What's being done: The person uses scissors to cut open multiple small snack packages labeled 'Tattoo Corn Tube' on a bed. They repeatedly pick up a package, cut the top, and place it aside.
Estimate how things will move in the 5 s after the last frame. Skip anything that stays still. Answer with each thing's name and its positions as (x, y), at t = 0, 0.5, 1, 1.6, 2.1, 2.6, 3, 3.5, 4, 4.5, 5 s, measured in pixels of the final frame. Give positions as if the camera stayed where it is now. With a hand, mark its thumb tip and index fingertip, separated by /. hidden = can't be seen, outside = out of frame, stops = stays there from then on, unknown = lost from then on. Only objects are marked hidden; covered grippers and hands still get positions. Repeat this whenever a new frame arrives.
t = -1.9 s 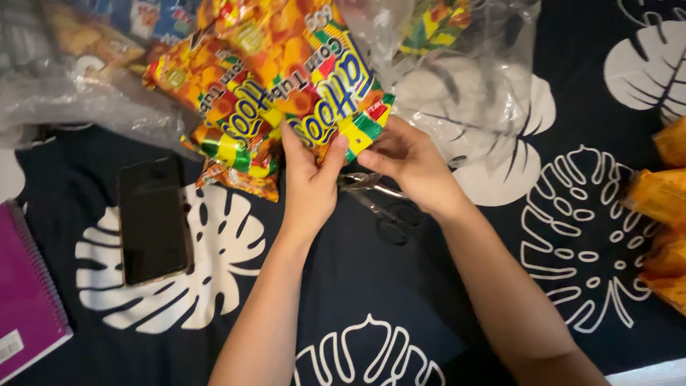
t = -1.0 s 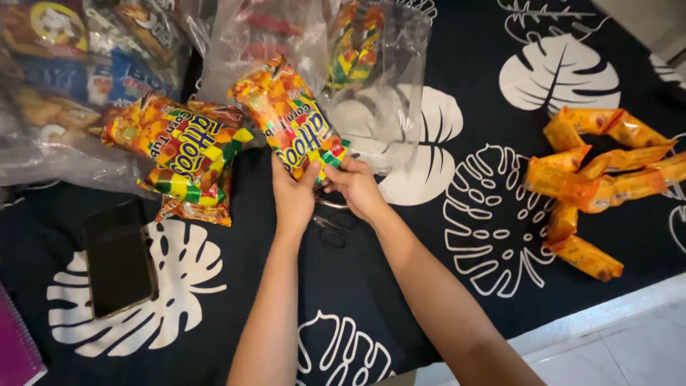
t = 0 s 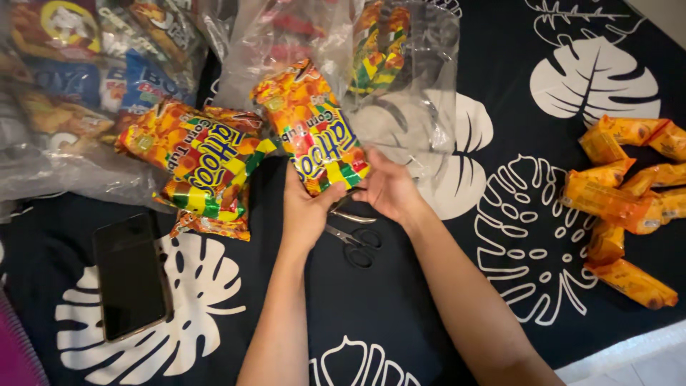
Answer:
Tattoos corn tube snack packet: (311, 127) (148, 102) (146, 129) stops
Tattoos corn tube snack packet: (394, 47) (394, 47) (394, 47) (400, 54) (388, 115) (416, 237) (365, 93) (316, 161) (314, 156) (317, 158) (312, 156)
left hand: (345, 182)/(318, 151) (236, 136)/(179, 117) (274, 164)/(189, 157) (320, 171)/(254, 142) (341, 180)/(308, 137) (344, 188)/(352, 172) (285, 181)/(332, 175) (320, 186)/(317, 176) (327, 196)/(308, 173) (326, 207)/(310, 182) (316, 192)/(313, 176)
right hand: (374, 149)/(357, 150) (377, 147)/(365, 157) (394, 134)/(401, 117) (387, 93)/(406, 69) (403, 149)/(407, 140) (477, 230)/(498, 231) (378, 174)/(387, 189) (343, 214)/(347, 193) (362, 176)/(368, 177) (373, 172)/(380, 177) (338, 235)/(341, 197)

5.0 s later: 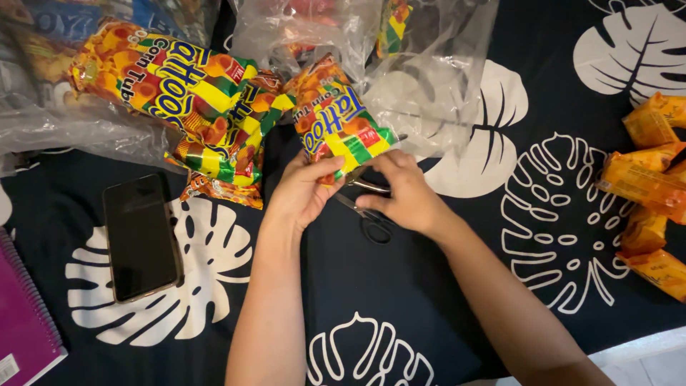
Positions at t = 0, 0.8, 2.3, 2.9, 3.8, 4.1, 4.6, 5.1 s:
metal hole punch: (367, 184) (395, 169) (390, 165) (380, 165) stops
right hand: (359, 205)/(364, 165) (388, 195)/(389, 180) (382, 180)/(392, 170) (375, 181)/(389, 169) (366, 194)/(391, 173) (364, 186)/(390, 174) (369, 183)/(384, 166) (404, 177)/(376, 146)

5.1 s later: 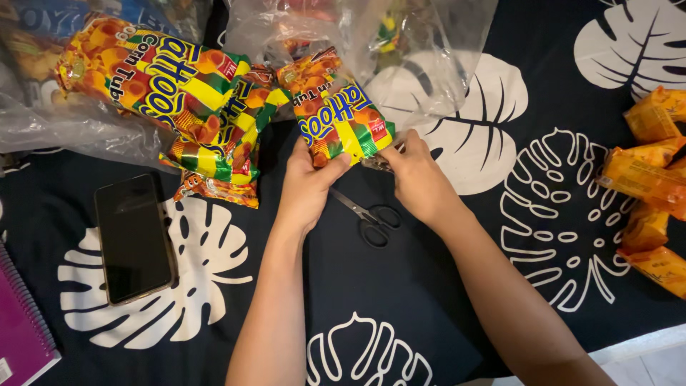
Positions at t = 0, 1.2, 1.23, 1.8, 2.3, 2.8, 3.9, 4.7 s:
Tattoos corn tube snack packet: (334, 109) (325, 111) (325, 111) (321, 110) (324, 106) (310, 111) (305, 105) (316, 120)
Tattoos corn tube snack packet: (388, 32) (388, 32) (388, 32) (388, 32) (388, 32) (388, 32) outside (410, 80)
metal hole punch: (377, 162) (375, 175) (375, 175) (401, 185) stops
clear plastic bag: (420, 59) (420, 59) (420, 59) (420, 59) (420, 59) (420, 59) (420, 59) (456, 86)
left hand: (347, 155)/(336, 129) (331, 152)/(298, 118) (330, 152)/(299, 118) (345, 161)/(305, 124) (327, 156)/(290, 114) (333, 156)/(272, 113) (339, 155)/(274, 109) (400, 184)/(404, 122)
right hand: (402, 175)/(373, 144) (381, 189)/(392, 171) (381, 185)/(391, 170) (359, 180)/(343, 135) (405, 146)/(433, 92) (392, 41)/(408, 16) (397, 26)/(418, 4) (431, 117)/(436, 97)

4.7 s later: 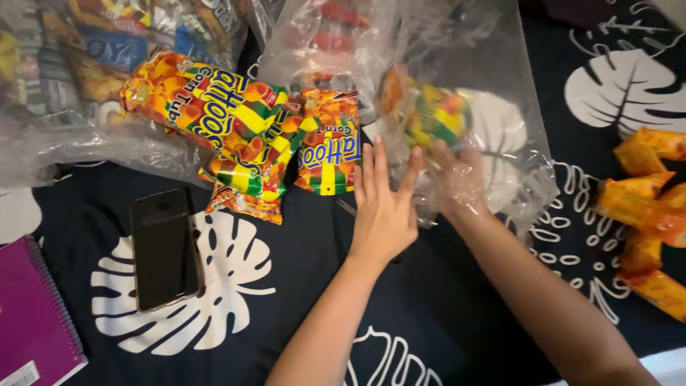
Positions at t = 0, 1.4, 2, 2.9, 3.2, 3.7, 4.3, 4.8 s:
Tattoos corn tube snack packet: (427, 112) (486, 268) (500, 122) (492, 138) (477, 126) (469, 128) (476, 128) (486, 121)
metal hole punch: (410, 205) (410, 205) (410, 205) (410, 205) (410, 205) (410, 205) (419, 200) (458, 185)
clear plastic bag: (466, 118) (476, 98) (418, 51) (367, 89) stops
left hand: (410, 204)/(416, 147) (405, 133)/(438, 105) (397, 148)/(403, 128) (437, 151)/(432, 175) (425, 161)/(423, 154) (431, 171)/(427, 152) (423, 163)/(416, 151) (423, 152)/(415, 140)
right hand: (438, 143)/(442, 125) (588, 230)/(531, 227) (460, 183)/(445, 161) (454, 172)/(456, 174) (470, 169)/(469, 169) (474, 175)/(476, 165) (413, 214)/(419, 184) (451, 202)/(457, 199)

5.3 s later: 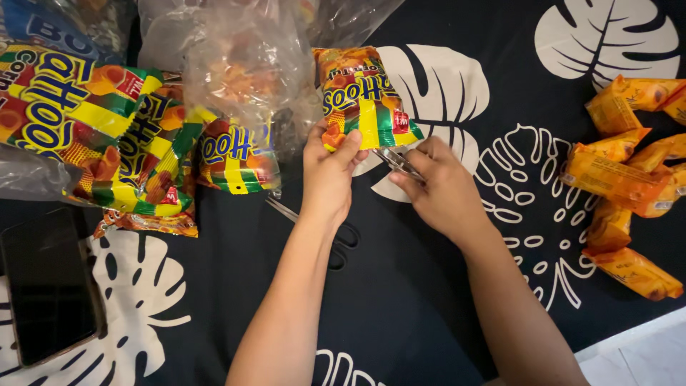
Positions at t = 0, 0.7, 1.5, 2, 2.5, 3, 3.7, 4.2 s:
metal hole punch: (399, 163) (394, 163) (386, 160) (381, 157) (379, 156) (383, 159) (384, 163) (393, 158)
right hand: (391, 176)/(404, 163) (390, 184)/(404, 161) (378, 177)/(402, 168) (374, 176)/(400, 169) (377, 174)/(397, 157) (364, 187)/(402, 182) (385, 174)/(387, 158) (408, 168)/(404, 144)

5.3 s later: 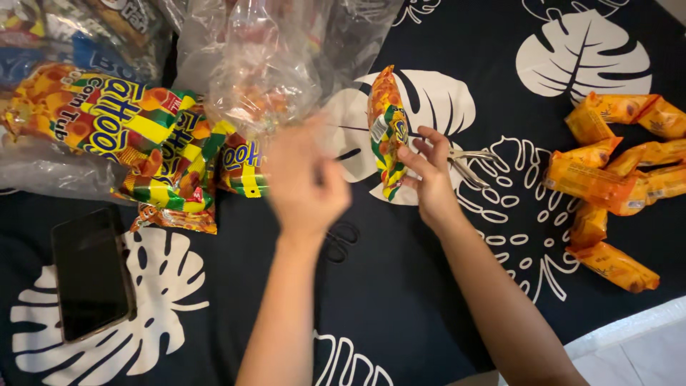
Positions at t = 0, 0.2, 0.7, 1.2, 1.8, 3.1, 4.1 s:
Tattoos corn tube snack packet: (388, 131) (378, 126) (354, 132) (464, 93) (504, 88) (423, 144) (413, 228)
clear plastic bag: (295, 64) (295, 64) (295, 64) (350, 47) (394, 98) (420, 53) (432, 91)
left hand: (325, 150)/(317, 128) (257, 148)/(182, 131) (263, 133)/(200, 105) (351, 130)/(330, 85) (432, 189)/(439, 159) (336, 126)/(332, 98) (360, 140)/(365, 124)
right hand: (406, 148)/(423, 126) (378, 163)/(410, 118) (346, 188)/(345, 142) (476, 132)/(499, 102) (504, 122)/(522, 97) (464, 168)/(473, 154) (458, 200)/(442, 169)

